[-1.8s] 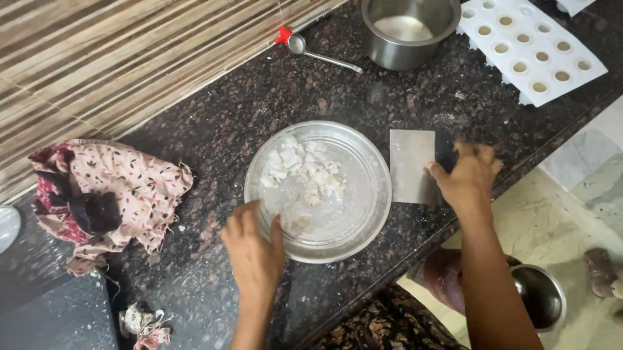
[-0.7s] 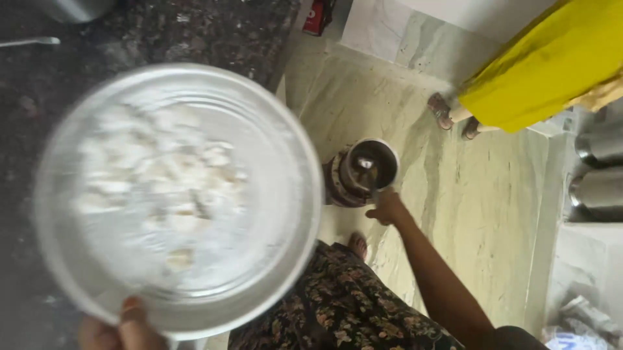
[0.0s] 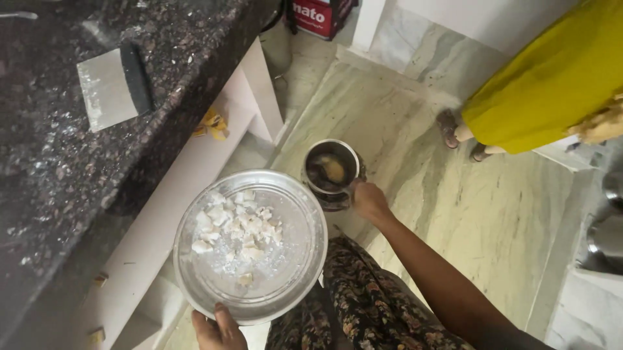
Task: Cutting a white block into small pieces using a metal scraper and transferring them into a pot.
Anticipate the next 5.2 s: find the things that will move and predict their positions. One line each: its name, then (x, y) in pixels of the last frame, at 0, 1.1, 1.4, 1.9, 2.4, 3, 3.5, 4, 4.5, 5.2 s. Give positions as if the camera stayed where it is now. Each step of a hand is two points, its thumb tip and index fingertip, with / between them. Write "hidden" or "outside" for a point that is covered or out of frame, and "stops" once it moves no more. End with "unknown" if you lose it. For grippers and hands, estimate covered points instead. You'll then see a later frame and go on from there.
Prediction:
round steel plate: (250, 246) (304, 225) (316, 213) (323, 209) stops
long steel ladle: (346, 181) (367, 200) (375, 219) (385, 234) (373, 208) (361, 199) (346, 192) (343, 194) (352, 186) (357, 190)
pile of small white pieces: (237, 228) (294, 210) (307, 204) (315, 195) (307, 193) (299, 188) (302, 189) (319, 189) (320, 191) (318, 183)
left hand: (217, 305)/(211, 298) (268, 253)/(260, 253) (279, 235)/(270, 236) (288, 225)/(277, 226) (289, 230)/(278, 230) (288, 231)/(276, 232) (289, 229)/(278, 231) stops
right hand: (354, 192)/(356, 190) (394, 234)/(390, 219) (412, 256)/(406, 242) (427, 268)/(416, 252) (408, 235)/(400, 223) (390, 221)/(384, 211) (373, 218)/(368, 209) (382, 215)/(366, 205) (392, 206)/(377, 195) (385, 210)/(376, 199)

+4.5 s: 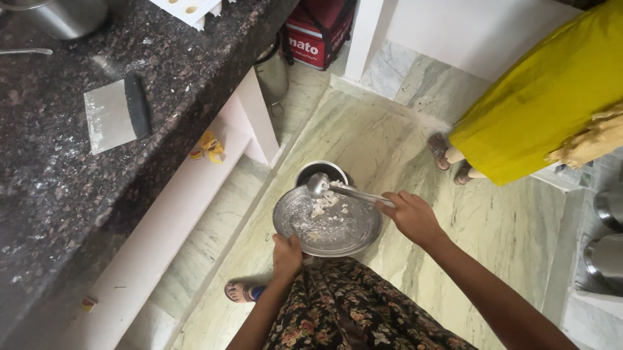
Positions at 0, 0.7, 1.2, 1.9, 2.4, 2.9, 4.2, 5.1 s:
round steel plate: (327, 221) (326, 216) (323, 209) (328, 209) (331, 209) (331, 209) (329, 213) (328, 207)
long steel ladle: (353, 193) (356, 195) (351, 235) (345, 214) (364, 207) (348, 199) (366, 199) (331, 204)
pile of small white pieces: (326, 201) (324, 192) (322, 184) (328, 183) (328, 181) (333, 181) (319, 185) (319, 181)
left hand: (294, 235)/(283, 239) (293, 232)/(284, 236) (283, 219)/(292, 227) (293, 219)/(298, 231) (296, 221)/(305, 230) (299, 223)/(306, 236) (300, 229)/(307, 243) (297, 224)/(304, 235)
right hand: (393, 213)/(378, 202) (383, 214)/(375, 204) (393, 260)/(382, 244) (377, 237)/(366, 224) (394, 234)/(382, 221) (374, 221)/(366, 212) (391, 220)/(381, 210) (357, 224)/(348, 215)

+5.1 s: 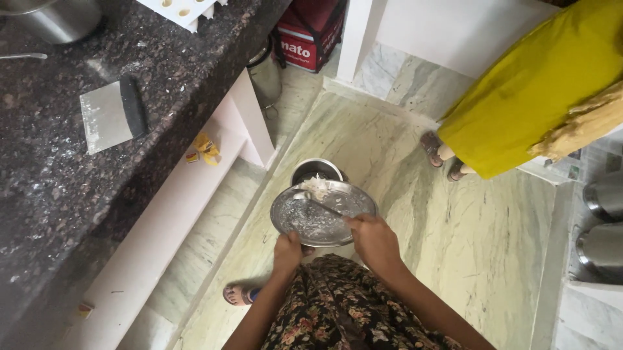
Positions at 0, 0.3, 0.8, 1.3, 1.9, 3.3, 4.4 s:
long steel ladle: (327, 209) (332, 202) (317, 211) (334, 195) (372, 208) (353, 209) (353, 209)
right hand: (354, 229)/(345, 220) (358, 221)/(349, 214) (347, 227)/(337, 220) (357, 215)/(349, 206) (403, 232)/(394, 225) (381, 229)/(371, 221) (383, 230)/(372, 223)

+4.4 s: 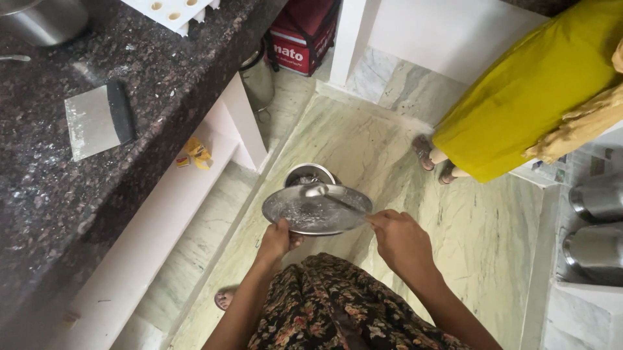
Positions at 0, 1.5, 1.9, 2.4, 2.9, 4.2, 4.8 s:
round steel plate: (317, 209) (66, 228) outside outside stops
long steel ladle: (348, 206) (326, 161) (310, 169) (346, 199) (340, 189) (317, 192) (317, 190)
left hand: (284, 218)/(298, 231) (71, 283)/(88, 267) (47, 248)/(44, 250) (198, 215)/(162, 211) (256, 234)/(236, 231) (264, 243)/(251, 237) (265, 240)/(263, 234)
right hand: (377, 227)/(366, 220) (387, 216)/(375, 200) (344, 229)/(344, 211) (370, 222)/(367, 210) (355, 199)/(350, 191) (333, 202)/(331, 200) (340, 198)/(333, 193)

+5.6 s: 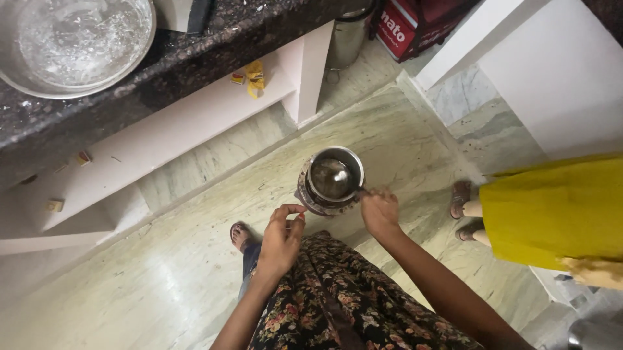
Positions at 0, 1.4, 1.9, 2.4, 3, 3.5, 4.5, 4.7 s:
long steel ladle: (354, 187) (338, 180) (352, 182) (343, 191) (346, 187) (346, 183) (341, 184) (352, 181)

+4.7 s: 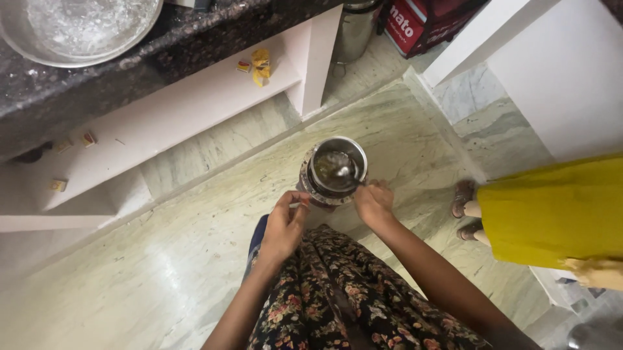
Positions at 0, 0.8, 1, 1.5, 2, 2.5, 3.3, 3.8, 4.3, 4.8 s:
long steel ladle: (354, 180) (358, 180) (373, 176) (367, 184) (354, 171) (350, 172) (365, 177) (365, 169) (356, 172) (356, 171)
left hand: (303, 205)/(306, 199) (313, 215)/(317, 209) (322, 221)/(325, 215) (333, 213)/(334, 208) stops
right hand: (363, 196)/(361, 198) (376, 196)/(374, 192) (386, 191)/(385, 189) (381, 193)/(385, 197) (370, 180)/(366, 177) (371, 181)/(366, 179) (384, 183)/(378, 184) (385, 183)/(380, 179) (374, 183)/(372, 181) (378, 181)/(373, 180)

